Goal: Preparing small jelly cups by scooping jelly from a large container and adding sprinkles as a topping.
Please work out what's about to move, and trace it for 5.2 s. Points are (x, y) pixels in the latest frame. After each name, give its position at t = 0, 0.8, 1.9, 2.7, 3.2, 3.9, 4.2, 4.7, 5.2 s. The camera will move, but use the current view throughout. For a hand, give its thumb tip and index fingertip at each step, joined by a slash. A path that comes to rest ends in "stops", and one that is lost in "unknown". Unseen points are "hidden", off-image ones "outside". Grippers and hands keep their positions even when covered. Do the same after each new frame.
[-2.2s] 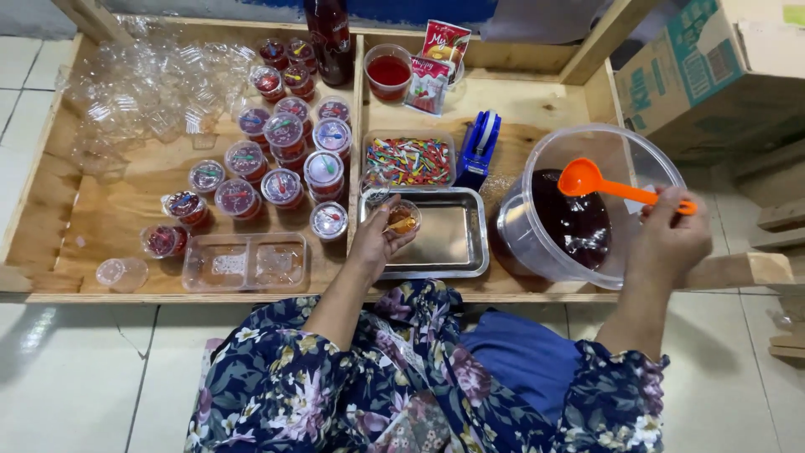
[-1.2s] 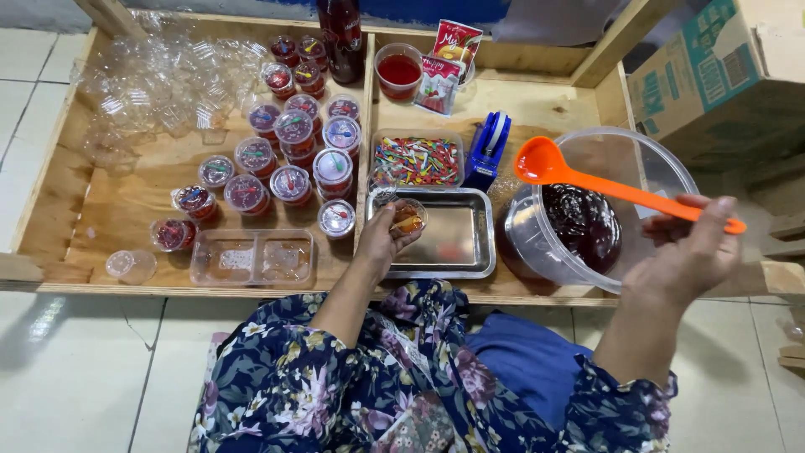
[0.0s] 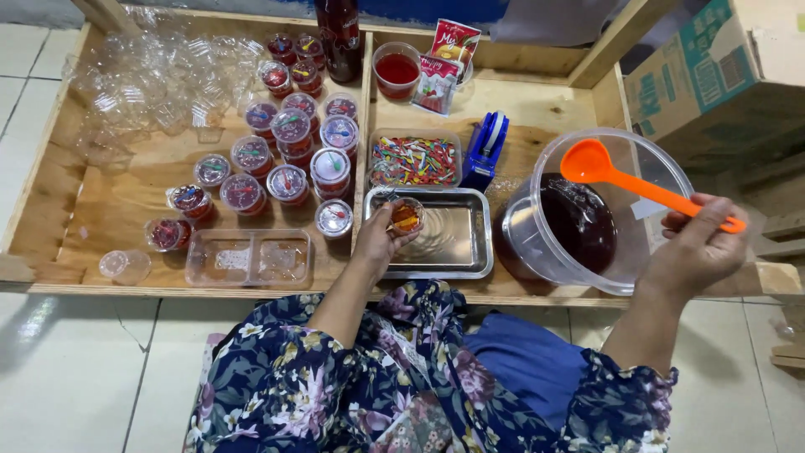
orange plastic ladle: (639, 186) (652, 202) (541, 188) (605, 203) (635, 191) (454, 206) (605, 179) (595, 201) (653, 194)
right hand: (729, 201)/(697, 202) (756, 212)/(714, 212) (629, 203)/(599, 200) (652, 192)/(640, 199) (748, 207)/(700, 208) (486, 228)/(479, 219) (700, 212)/(669, 202) (629, 196)/(627, 198) (764, 211)/(720, 208)

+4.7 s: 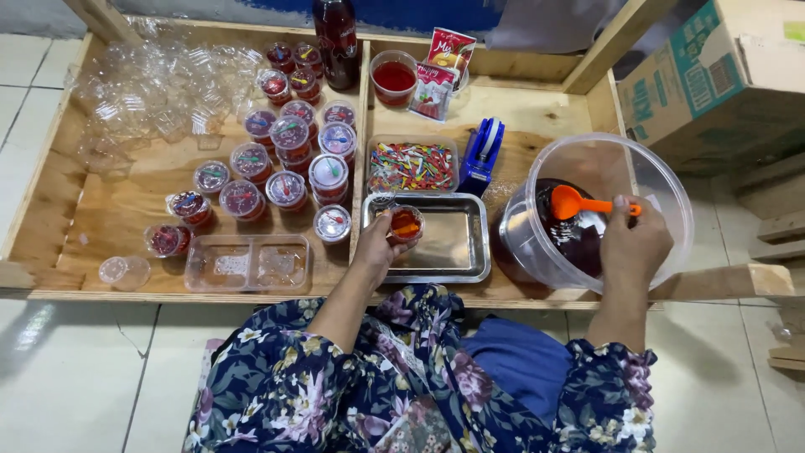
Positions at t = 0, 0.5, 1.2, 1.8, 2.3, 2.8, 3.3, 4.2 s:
orange plastic ladle: (591, 205) (648, 198) (453, 210) (556, 232) stops
small clear cup with hinged lid: (404, 225) (406, 224) (405, 225) (408, 230) (416, 241) (423, 234) stops
left hand: (387, 214)/(400, 213) (389, 211)/(403, 212) (392, 210)/(403, 209) (396, 216)/(407, 217) (415, 222)/(418, 226) (408, 228)/(411, 231) (413, 235)/(410, 232) (413, 238)/(408, 232)
right hand: (624, 200)/(622, 201) (756, 214)/(713, 211) (478, 241)/(470, 229) (589, 195)/(613, 180) (438, 207)/(444, 183) (437, 221)/(436, 212) (439, 240)/(432, 237) (431, 245)/(438, 238)

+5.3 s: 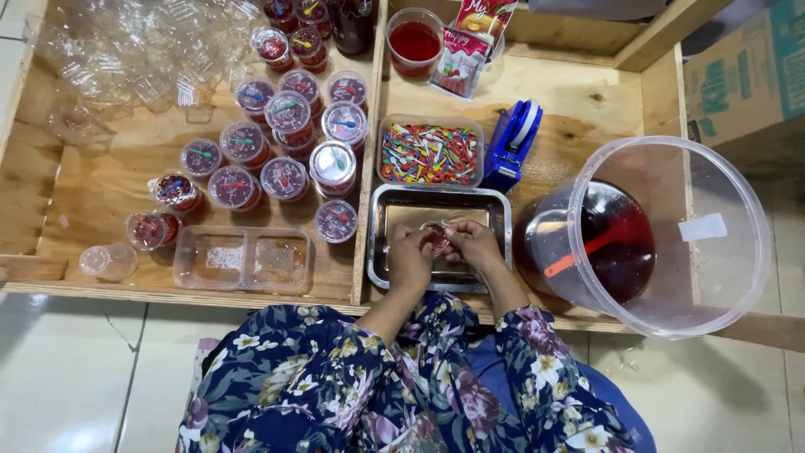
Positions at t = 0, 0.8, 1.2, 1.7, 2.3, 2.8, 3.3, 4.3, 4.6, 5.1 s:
left hand: (430, 245)/(432, 232) (429, 247)/(431, 233) (429, 246)/(431, 233) (428, 249)/(415, 224) (428, 246)/(414, 220) (430, 245)/(418, 219) (432, 246)/(421, 226) (411, 131)/(415, 132) (397, 136)/(399, 137) (420, 157)/(417, 148)
right hand: (447, 230)/(450, 228) (435, 222)/(440, 226) (431, 222)/(442, 227) (427, 225)/(441, 232) (425, 228)/(441, 231) (441, 226)/(441, 225) (436, 241)/(445, 224) (431, 143)/(428, 136) (417, 144)/(410, 139) (440, 142)/(436, 132)

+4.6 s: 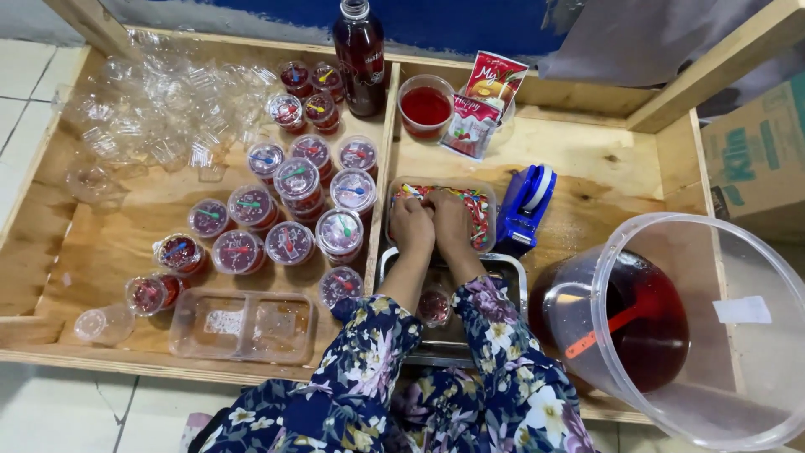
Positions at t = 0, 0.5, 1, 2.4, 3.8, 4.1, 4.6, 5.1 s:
tiny yellow plastic spoon: hidden (430, 213) (442, 246) (432, 300) (431, 293) (431, 297) (431, 304) (429, 314)
piece of clear tape: hidden hidden hidden hidden (504, 251) (496, 255) (432, 306) (426, 329)
left hand: (408, 198)/(410, 197) (431, 221)/(428, 211) (442, 260)/(439, 251) (430, 309)/(422, 295) (495, 256)/(508, 244) (489, 256)/(490, 245) (432, 303)/(433, 299) (417, 331)/(418, 329)
right hand: (428, 207)/(422, 202) (452, 207)/(448, 197) (446, 270)/(440, 244) (486, 278)/(486, 268) (515, 249)/(517, 253) (507, 256)/(509, 257) (438, 304)/(437, 300) (438, 334)/(436, 330)

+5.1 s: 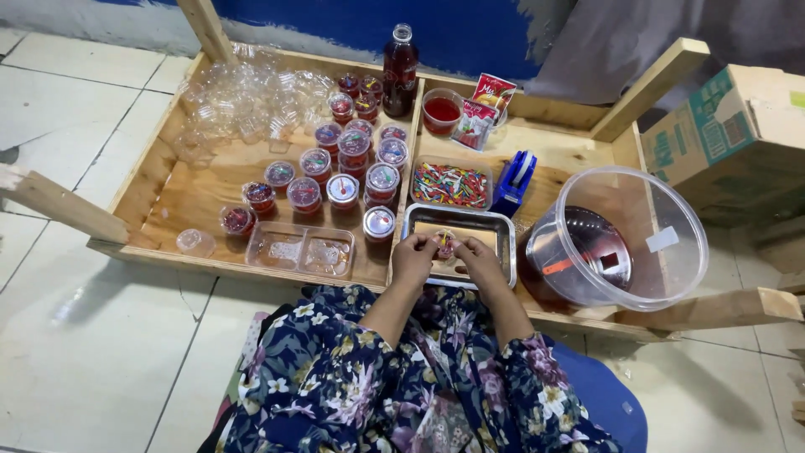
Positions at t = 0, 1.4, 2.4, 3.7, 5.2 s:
small clear cup with hinged lid: (444, 245) (445, 245) (452, 245) (242, 181) (270, 170)
tiny yellow plastic spoon: (444, 240) (445, 238) (450, 240) (238, 174) (265, 162)
piece of clear tape: (444, 240) (445, 236) (450, 240) (239, 176) hidden
left hand: (438, 239)/(438, 242) (441, 237)/(437, 239) (444, 239)/(443, 237) (221, 180)/(227, 171) (259, 143)/(263, 143)
right hand: (453, 242)/(450, 246) (448, 240)/(453, 242) (456, 239)/(458, 233) (255, 171)/(252, 165) (286, 136)/(284, 129)

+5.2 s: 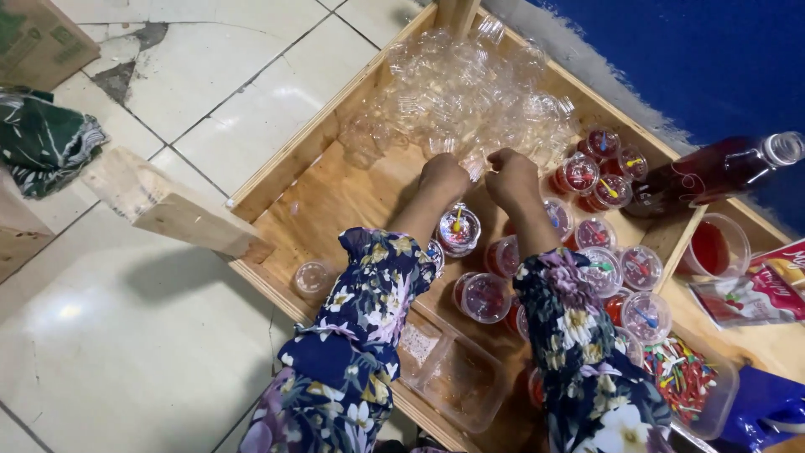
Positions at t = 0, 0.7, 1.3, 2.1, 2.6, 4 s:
small clear cup with hinged lid: (475, 161) (555, 198) outside outside outside outside
left hand: (460, 181)/(459, 175) (559, 207)/(529, 184) outside outside outside outside
right hand: (488, 175)/(488, 161) (568, 234)/(572, 219) outside outside outside outside

